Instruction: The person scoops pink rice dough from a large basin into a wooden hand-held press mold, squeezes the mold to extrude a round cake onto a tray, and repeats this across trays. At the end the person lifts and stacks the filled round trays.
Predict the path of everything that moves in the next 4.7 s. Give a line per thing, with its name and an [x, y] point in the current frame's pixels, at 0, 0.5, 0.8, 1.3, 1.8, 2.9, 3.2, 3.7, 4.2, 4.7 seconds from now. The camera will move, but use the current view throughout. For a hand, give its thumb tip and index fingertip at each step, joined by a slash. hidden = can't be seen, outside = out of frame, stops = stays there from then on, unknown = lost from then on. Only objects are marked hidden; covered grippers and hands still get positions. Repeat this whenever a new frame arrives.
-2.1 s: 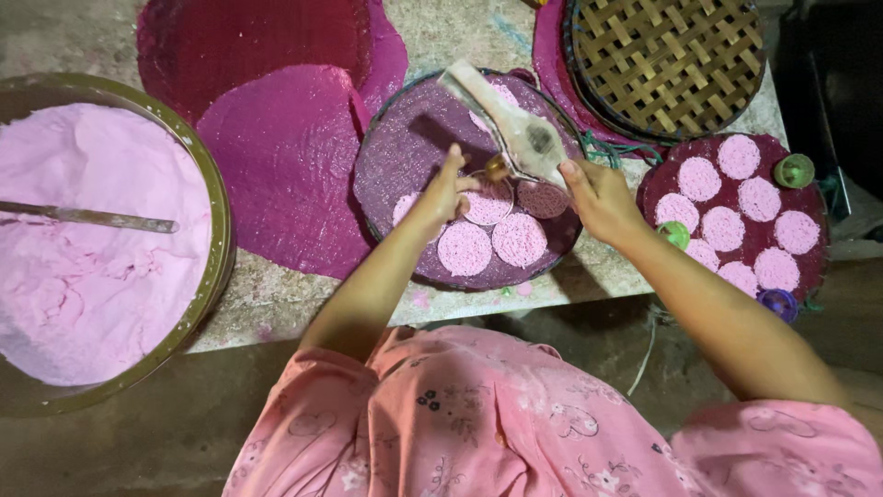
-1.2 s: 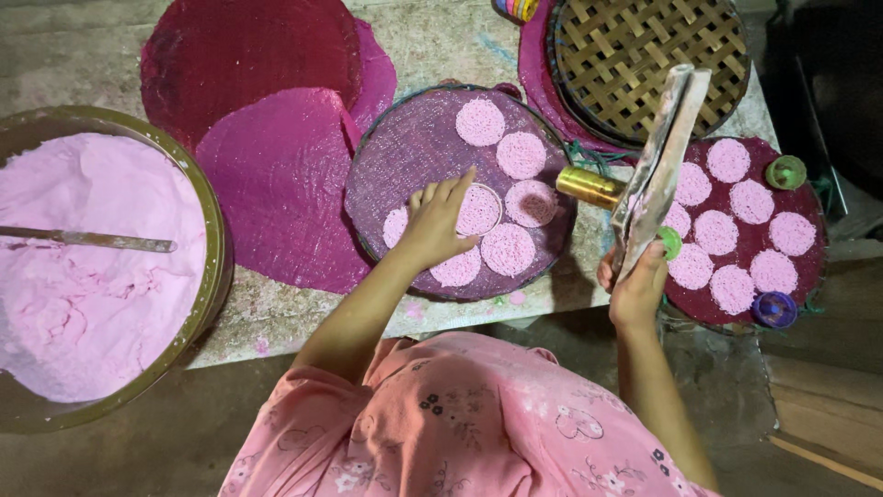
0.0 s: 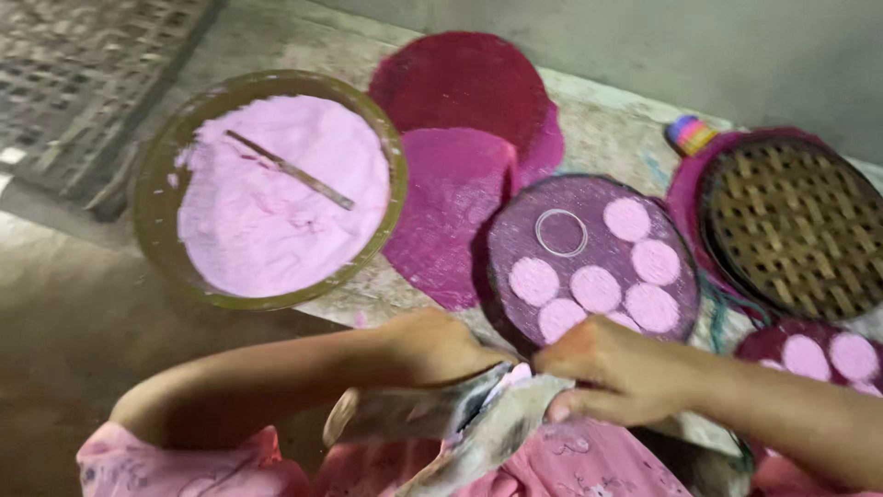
wooden hand press mold with brass nozzle: [476, 414] [298, 256] [203, 207] [156, 231] [155, 231] [247, 184] [251, 169] [260, 170] [300, 218] [311, 218]
long flat spatula: [291, 170] [291, 170] [291, 170] [259, 181] [299, 254] [302, 179] [320, 231] [344, 223] [364, 209] [363, 221]
left hand: [472, 392]/[505, 367] [277, 284]/[310, 276] [236, 227]/[234, 217] [188, 233]/[177, 222] [187, 224]/[171, 213] [282, 197]/[269, 160] [271, 170]/[244, 144] [279, 181]/[208, 130] [310, 228]/[305, 183] [316, 232]/[306, 174]
right hand: [552, 415]/[564, 388] [439, 187]/[421, 176] [305, 160]/[302, 133] [297, 187]/[286, 178] [344, 262]/[300, 253] [376, 206]/[360, 180] [358, 251]/[340, 217] [380, 233]/[368, 215] [348, 225]/[341, 212] [336, 237]/[336, 223]

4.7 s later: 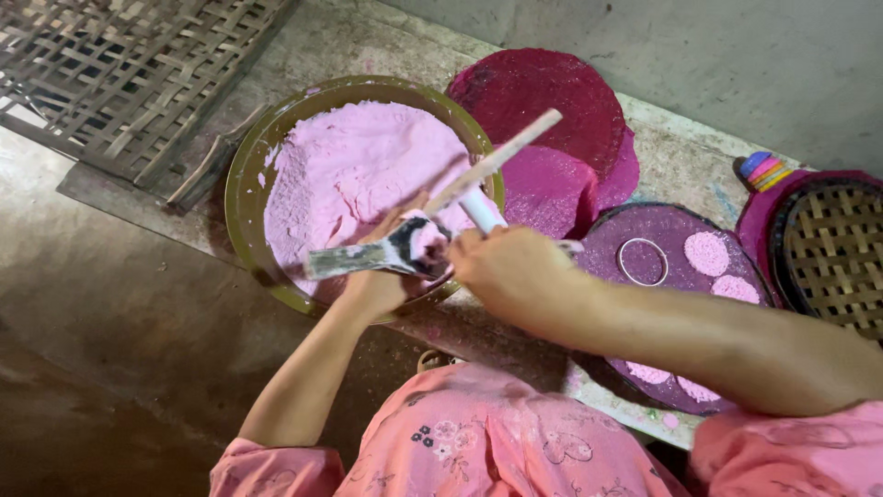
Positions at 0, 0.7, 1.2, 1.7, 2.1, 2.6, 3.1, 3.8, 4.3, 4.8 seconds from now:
wooden hand press mold with brass nozzle: [419, 235] [371, 200] [385, 186] [383, 198] [271, 170] [604, 326] [718, 351] [860, 367] [848, 350] [721, 330]
long flat spatula: [504, 248] [434, 205] [444, 236] [446, 223] [408, 197] stops
thin white shaping ring: [642, 262] [642, 262] [642, 262] [642, 262] [642, 262] [642, 262] [642, 262] [642, 262] [618, 307] [626, 318]
left hand: [421, 249]/[422, 190] [383, 208]/[371, 175] [397, 210]/[393, 171] [366, 202]/[331, 141] [325, 223]/[315, 204] [590, 362]/[577, 336] [707, 382]/[707, 366] [591, 283]/[584, 237] [602, 330]/[605, 325] [626, 265]/[651, 248]
right hand: [477, 264]/[475, 248] [475, 243]/[464, 207] [459, 258]/[447, 224] [484, 235]/[461, 223] [459, 198]/[445, 163] [740, 348]/[709, 263] [771, 418]/[752, 337] [830, 443]/[785, 380] [821, 426]/[772, 368] [795, 397]/[700, 373]

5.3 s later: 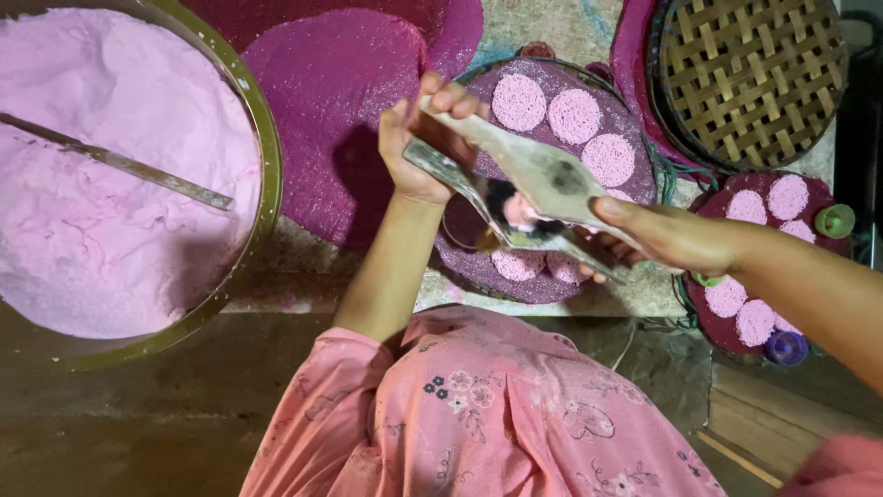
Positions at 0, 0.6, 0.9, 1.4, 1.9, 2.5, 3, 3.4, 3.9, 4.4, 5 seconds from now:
wooden hand press mold with brass nozzle: [535, 191] [515, 182] [488, 175] [504, 173] [482, 177] [687, 197] [713, 215] [716, 217] [714, 217] [720, 221] [577, 171]
thin white shaping ring: [469, 221] [469, 221] [469, 221] [469, 221] [469, 221] [471, 220] [477, 222] [479, 221] [480, 218] [513, 170] [513, 176]
left hand: [400, 100]/[428, 95] [390, 92]/[414, 97] [356, 61]/[389, 78] [375, 71]/[409, 82] [358, 67]/[412, 72] [468, 255]/[467, 172] [486, 259]/[493, 198] [491, 255]/[501, 220] [482, 252]/[473, 163] [522, 183]/[513, 103] [448, 40]/[512, 57]
right hand: [603, 205]/[576, 232] [559, 202]/[573, 249] [533, 203]/[527, 220] [548, 198]/[546, 227] [539, 219]/[515, 210] [732, 277]/[658, 212] [748, 290]/[676, 242] [751, 290]/[687, 234] [751, 293]/[692, 231] [752, 292]/[699, 232] [621, 183]/[600, 228]

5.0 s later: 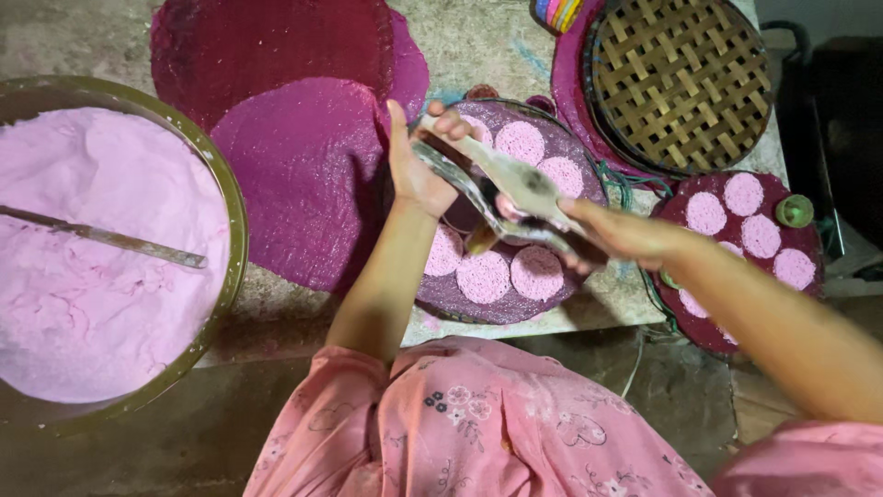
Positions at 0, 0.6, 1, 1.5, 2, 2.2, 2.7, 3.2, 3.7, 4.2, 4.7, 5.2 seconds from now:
wooden hand press mold with brass nozzle: [517, 196] [487, 174] [464, 166] [477, 160] [500, 150] [516, 140] [584, 164] [634, 195] [467, 286] [355, 445] [250, 321] [205, 323]
thin white shaping ring: [465, 211] [465, 211] [465, 211] [465, 211] [465, 211] [465, 211] [465, 206] [443, 172] [413, 159] stops
left hand: [382, 98]/[437, 105] [357, 102]/[393, 126] [331, 87]/[371, 109] [350, 83]/[391, 101] [417, 116]/[456, 132] [446, 178]/[452, 158] [468, 235]/[450, 166] [455, 208]/[417, 136] [470, 361]/[501, 262] [321, 419]/[349, 378] [255, 359]/[285, 320] [254, 349]/[259, 325]
right hand: [563, 202]/[555, 246] [520, 179]/[545, 206] [497, 178]/[505, 194] [513, 167]/[521, 186] [532, 159]/[535, 188] [544, 152]/[538, 185] [617, 204]/[574, 222] [656, 243]/[602, 249] [536, 337]/[535, 292] [433, 465]/[455, 404] [322, 232]/[285, 230] [236, 362]/[201, 376]

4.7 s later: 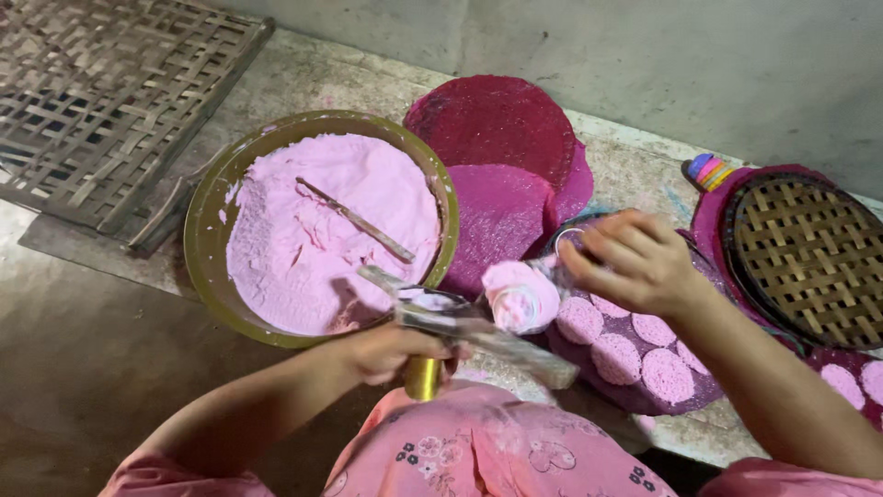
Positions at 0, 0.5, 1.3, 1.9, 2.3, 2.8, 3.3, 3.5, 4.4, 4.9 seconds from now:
wooden hand press mold with brass nozzle: [469, 315] [447, 302] [314, 269] [204, 269] [192, 287] [206, 252] [348, 240] [335, 240] [298, 200] [364, 256]
long flat spatula: [355, 220] [355, 220] [355, 220] [340, 182] [307, 258] [407, 298] [375, 239] [382, 239] [376, 258] [429, 253]
left hand: [438, 354]/[467, 332] [438, 346]/[444, 329] [335, 302]/[329, 287] [250, 272]/[254, 272] [245, 274]/[249, 275] [240, 249]/[210, 236] [361, 260]/[345, 217] [338, 256]/[331, 223] [312, 225]/[287, 178] [368, 267]/[367, 234]
right hand: [575, 261]/[562, 248] [511, 324]/[508, 318] [467, 235]/[454, 224] [378, 205]/[378, 197] [338, 264]/[305, 251] [438, 289]/[411, 284] [407, 247]/[397, 236] [430, 248]/[409, 236] [402, 263]/[387, 240] [415, 271]/[406, 255]

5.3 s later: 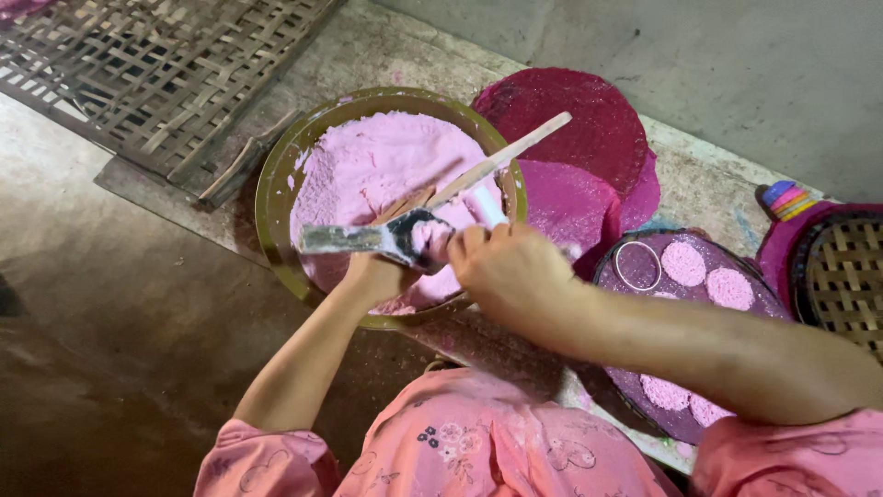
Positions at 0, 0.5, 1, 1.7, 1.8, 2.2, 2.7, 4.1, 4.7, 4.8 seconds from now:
wooden hand press mold with brass nozzle: [422, 231] [413, 229] [351, 190] [579, 298] [607, 308] [683, 365] [835, 380] [703, 363] [679, 289] [680, 294]
long flat spatula: [504, 248] [499, 257] [416, 239] [383, 232] stops
left hand: [432, 247]/[425, 191] [419, 250]/[408, 185] [368, 218]/[323, 162] [562, 336]/[569, 295] [584, 342]/[581, 307] [683, 400]/[696, 369] [636, 274]/[625, 244] [635, 237]/[708, 235] [604, 198]/[624, 202] [604, 203]/[624, 207]
right hand: [493, 267]/[486, 250] [485, 268]/[476, 247] [440, 262]/[431, 238] [722, 241]/[697, 164] [735, 293]/[764, 213] [722, 409]/[760, 360] [821, 478]/[780, 401] [777, 404]/[693, 400] [731, 326]/[693, 362] [726, 326]/[701, 377]

